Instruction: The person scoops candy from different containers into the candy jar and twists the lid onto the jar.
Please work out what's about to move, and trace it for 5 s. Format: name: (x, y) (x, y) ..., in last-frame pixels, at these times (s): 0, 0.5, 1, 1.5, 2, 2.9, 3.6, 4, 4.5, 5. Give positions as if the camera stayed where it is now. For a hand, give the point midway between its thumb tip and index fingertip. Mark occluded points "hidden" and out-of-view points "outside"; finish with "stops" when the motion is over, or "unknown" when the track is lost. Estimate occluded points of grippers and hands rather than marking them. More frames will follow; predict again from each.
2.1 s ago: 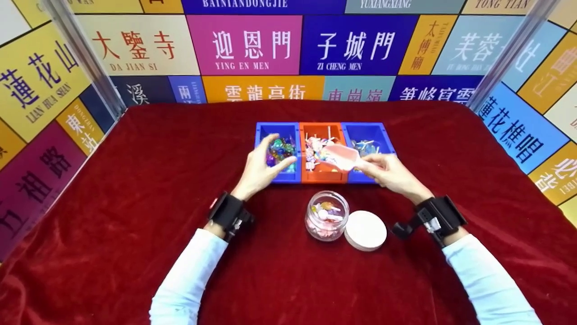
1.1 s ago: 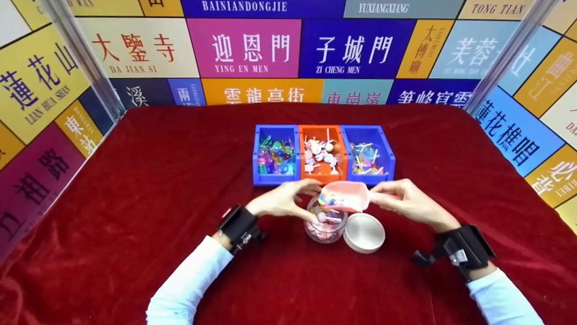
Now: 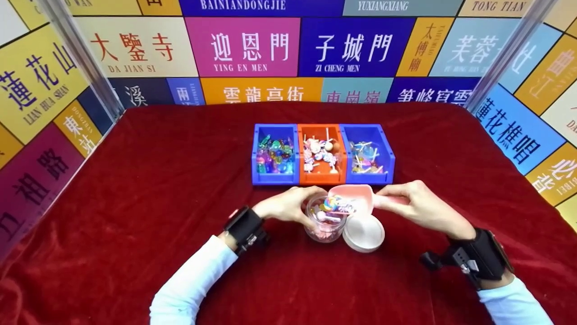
pink plastic scoop: (353, 200) (350, 197) (348, 199) (348, 192) (346, 205) (339, 175) (290, 157) (275, 154) hidden hidden
left hand: (328, 207) (328, 206) (328, 206) (328, 207) (328, 206) (315, 190) (257, 148) (261, 153) stops
right hand: (379, 203) (374, 199) (370, 200) (374, 198) (374, 206) (364, 175) (305, 152) (293, 150) (281, 157) (286, 148)

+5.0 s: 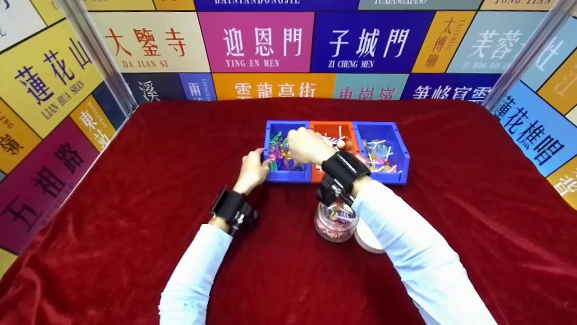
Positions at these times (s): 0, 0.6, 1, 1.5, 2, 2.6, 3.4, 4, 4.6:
pink plastic scoop: hidden (288, 159) (285, 159) (285, 155) (287, 149) (294, 145) (309, 139) (349, 157) (362, 194)
right hand: (299, 146) (299, 154) (299, 153) (296, 153) (303, 150) (311, 150) (329, 146) (370, 165) (389, 196)

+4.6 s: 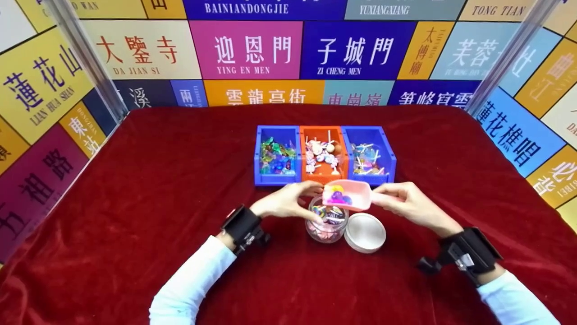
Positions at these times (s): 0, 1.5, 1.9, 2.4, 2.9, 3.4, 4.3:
pink plastic scoop: (350, 195) (358, 197) (351, 198) (344, 204) (351, 180) (344, 158) (329, 161)
left hand: (327, 200) (330, 208) (329, 209) (330, 209) (327, 204) (285, 153) (264, 150)
right hand: (376, 197) (382, 200) (377, 200) (368, 205) (374, 179) (362, 157) (344, 156)

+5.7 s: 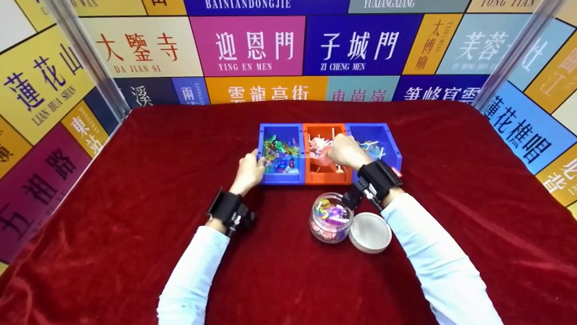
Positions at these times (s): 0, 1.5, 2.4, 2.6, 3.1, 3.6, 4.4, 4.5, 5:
pink plastic scoop: (324, 158) (330, 148) (325, 149) (324, 152) (326, 151) (325, 151) (327, 150) stops
right hand: (337, 152) (346, 150) (342, 149) (344, 151) (341, 153) (337, 154) (339, 155) (341, 156) (347, 159)

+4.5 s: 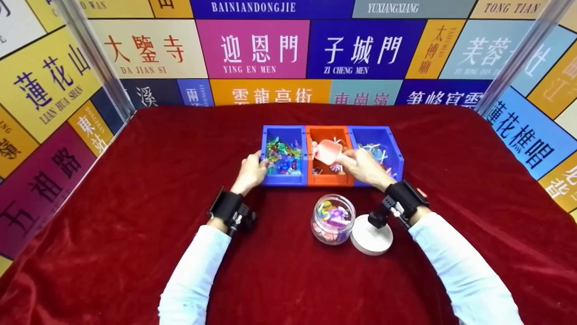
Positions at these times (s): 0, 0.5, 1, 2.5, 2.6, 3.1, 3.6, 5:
pink plastic scoop: (330, 153) (333, 154) (336, 158) (326, 151) (327, 151) (335, 146) (353, 147) (354, 206)
left hand: (270, 151) (271, 151) (270, 151) (272, 153) (272, 152) (271, 151) (281, 141) (338, 213)
right hand: (343, 159) (349, 161) (352, 156) (337, 156) (339, 156) (349, 153) (370, 156) (380, 207)

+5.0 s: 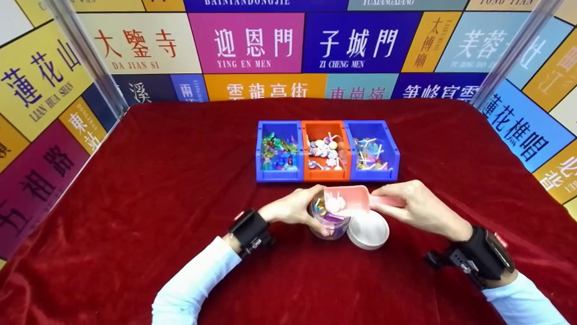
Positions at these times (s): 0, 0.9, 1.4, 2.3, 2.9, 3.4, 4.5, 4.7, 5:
pink plastic scoop: (350, 200) (357, 187) (342, 147) (327, 159) stops
round white jar lid: (368, 229) (368, 229) (368, 229) (368, 229) (368, 229) (370, 225) (329, 206) stops
right hand: (376, 201) (385, 188) (359, 152) (343, 172) (367, 206) (371, 220) (326, 206) stops

